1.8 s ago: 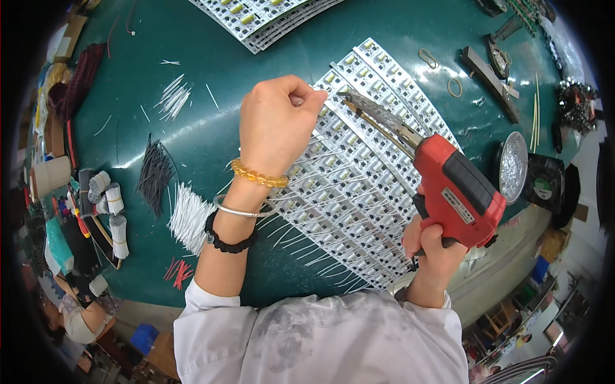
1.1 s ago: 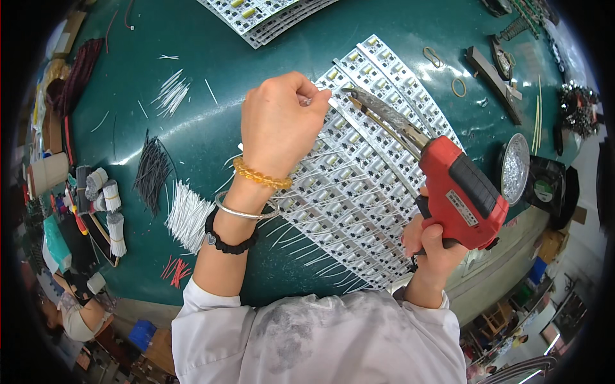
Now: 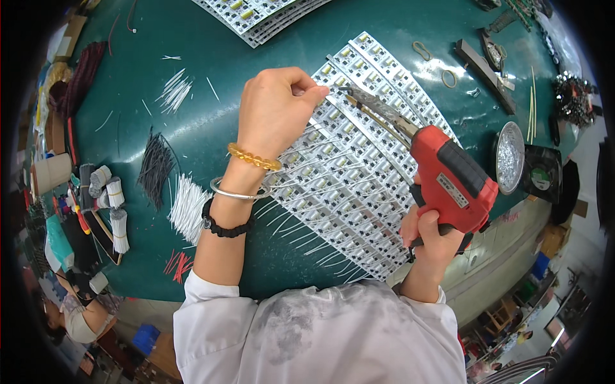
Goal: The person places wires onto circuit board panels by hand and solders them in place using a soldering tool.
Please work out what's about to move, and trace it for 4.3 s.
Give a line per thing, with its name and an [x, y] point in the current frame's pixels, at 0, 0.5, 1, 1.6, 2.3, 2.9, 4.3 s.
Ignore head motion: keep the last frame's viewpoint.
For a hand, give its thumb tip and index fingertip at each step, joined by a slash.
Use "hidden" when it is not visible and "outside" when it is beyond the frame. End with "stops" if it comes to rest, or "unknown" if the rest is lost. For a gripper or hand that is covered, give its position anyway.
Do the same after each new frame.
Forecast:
red soldering gun: [445, 173] [437, 170] [449, 179] [455, 192] [446, 179] [444, 181] [455, 189]
few short white wires: [317, 88] [316, 88] [317, 87] [326, 94] [326, 102] stops
left hand: [322, 92]/[310, 91] [324, 90]/[308, 91] [324, 89]/[308, 90] [330, 96]/[321, 101] [332, 101]/[320, 105] stops
right hand: [432, 205]/[426, 179] [420, 207]/[418, 185] [423, 211]/[433, 183] [425, 228]/[439, 198] [426, 214]/[427, 193] [428, 213]/[425, 188] [430, 221]/[437, 194]

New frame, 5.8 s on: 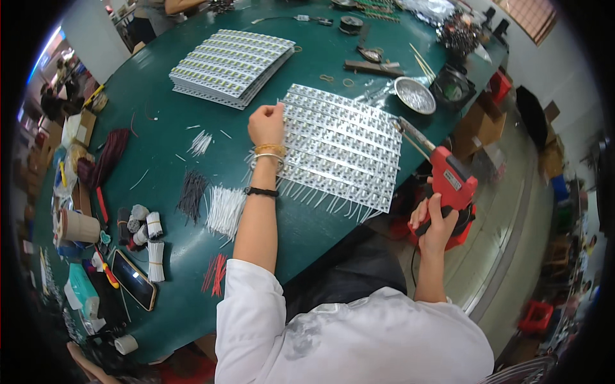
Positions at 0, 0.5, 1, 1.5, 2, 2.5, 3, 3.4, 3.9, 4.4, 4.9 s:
red soldering gun: [448, 177] [454, 158] [452, 152] [411, 115] [382, 121] [379, 126] [389, 128] [375, 128] [374, 129] [384, 125] [389, 130]
left hand: [282, 104]/[279, 113] [273, 111]/[266, 118] [276, 107]/[272, 112] [290, 117]/[281, 124] [292, 128]/[285, 131] [293, 127]/[285, 131] [294, 125]/[286, 130] [294, 125]/[285, 131] [294, 122]/[286, 129] [292, 121]/[284, 127] [300, 125]/[295, 128]
right hand: [436, 191]/[430, 180] [449, 172]/[437, 163] [450, 170]/[434, 155] [408, 139]/[402, 130] [381, 132]/[377, 137] [376, 137]/[376, 147] [383, 147]/[383, 146] [374, 141]/[372, 143] [371, 145]/[373, 146] [380, 138]/[378, 137] [382, 156]/[383, 140]

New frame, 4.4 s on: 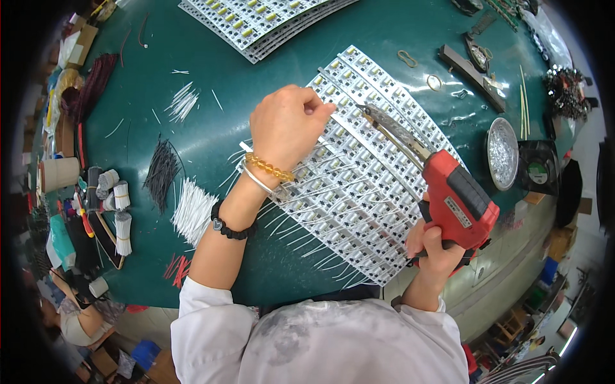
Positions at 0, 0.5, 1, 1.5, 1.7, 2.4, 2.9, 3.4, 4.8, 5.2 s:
red soldering gun: [452, 194] [452, 200] [446, 195] [451, 198] [445, 197] [452, 197] [475, 209] [478, 222] [484, 223] [462, 205]
few short white wires: [319, 108] [328, 121] [328, 128] [328, 128] hidden hidden hidden hidden hidden hidden
small bunch of short white wires: [183, 102] [183, 102] [183, 102] [183, 102] [183, 102] [183, 102] [184, 99] [188, 90] hidden [322, 126]
left hand: [328, 107]/[313, 109] [337, 121]/[328, 120] [333, 124]/[326, 126] [334, 125]/[326, 128] unknown
right hand: [435, 221]/[433, 196] [422, 234]/[437, 203] [435, 226]/[427, 206] [434, 229]/[431, 202] [415, 234]/[426, 206] [424, 227]/[435, 199] [460, 234]/[453, 204] [457, 246]/[453, 216] [465, 253]/[458, 215] [452, 244]/[441, 203]

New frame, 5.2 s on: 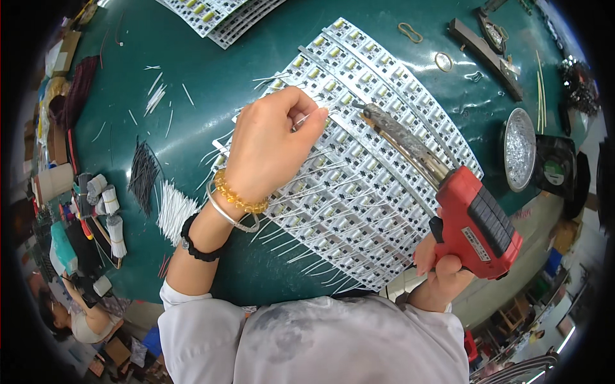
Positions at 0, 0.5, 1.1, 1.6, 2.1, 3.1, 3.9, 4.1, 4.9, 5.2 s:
red soldering gun: [471, 216] [469, 209] [457, 221] [471, 223] [464, 223] [473, 236] [461, 229] [456, 231] [468, 245] [461, 240]
small bunch of short white wires: [304, 118] [311, 121] [314, 120] [300, 114] [325, 133] [333, 113] [324, 134] [323, 135] [331, 144] [333, 150]
left hand: [322, 114]/[309, 119] [323, 116]/[309, 122] [324, 116]/[308, 121] [320, 108]/[304, 112] [335, 129]/[322, 133] [327, 115]/[322, 115] [341, 130]/[328, 131] [341, 129]/[327, 131] [349, 137]/[339, 139] [350, 141]/[339, 142]
right hand: [453, 267]/[446, 207] [453, 257]/[440, 212] [415, 263]/[434, 233] [435, 266]/[442, 224] [442, 266]/[438, 225] [452, 274]/[449, 227] [445, 276]/[439, 227] [439, 274]/[438, 226] [447, 284]/[447, 234] [433, 282]/[439, 239]

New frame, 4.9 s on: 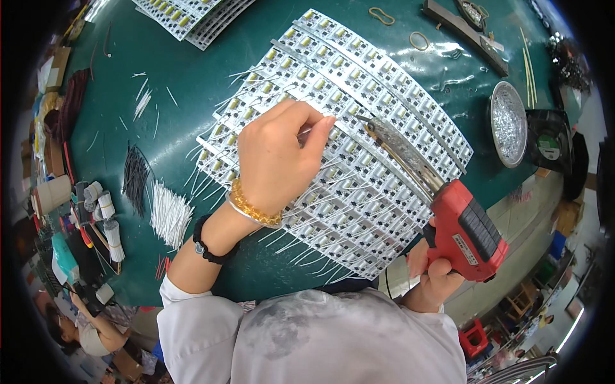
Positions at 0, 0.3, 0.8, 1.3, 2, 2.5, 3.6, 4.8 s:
red soldering gun: [462, 225] [455, 220] [469, 222] [458, 221] [461, 224] [467, 229] [456, 231] [464, 237]
small bunch of short white wires: [309, 131] [313, 137] [324, 121] [314, 131] [313, 131] [313, 133] [319, 138] [329, 144]
left hand: [327, 122]/[318, 125] [329, 126]/[318, 128] [321, 123]/[317, 123] [329, 123]/[319, 123] [331, 123]/[319, 124] [326, 119]/[316, 118] [331, 129]/[323, 130] [340, 136]/[335, 136]
right hand: [442, 266]/[440, 215] [428, 265]/[432, 221] [449, 268]/[440, 215] [439, 268]/[432, 220] [436, 266]/[438, 218] [449, 271]/[440, 219] [429, 270]/[435, 225] [445, 278]/[436, 229]

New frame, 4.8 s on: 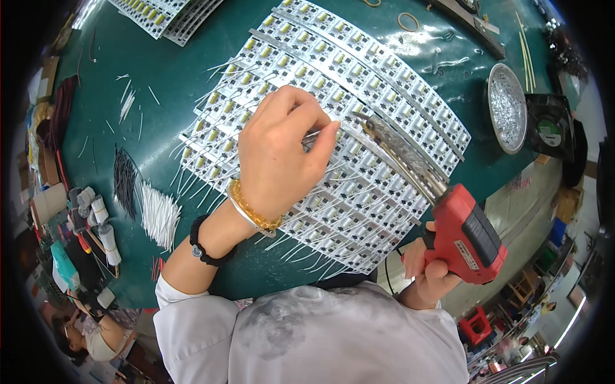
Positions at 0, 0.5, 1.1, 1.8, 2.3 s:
red soldering gun: [463, 228] [466, 236] [469, 234] [451, 232] [456, 233]
small bunch of short white wires: [313, 134] [322, 127] [332, 118] [326, 136] [327, 132]
left hand: [325, 126]/[320, 125] [303, 126]/[307, 121] [327, 122]/[327, 120] [335, 128]/[327, 129] [335, 123]/[326, 127]
right hand: [443, 274]/[433, 220] [444, 277]/[440, 223] [447, 277]/[439, 221] [428, 271]/[420, 225] [435, 270]/[429, 220]

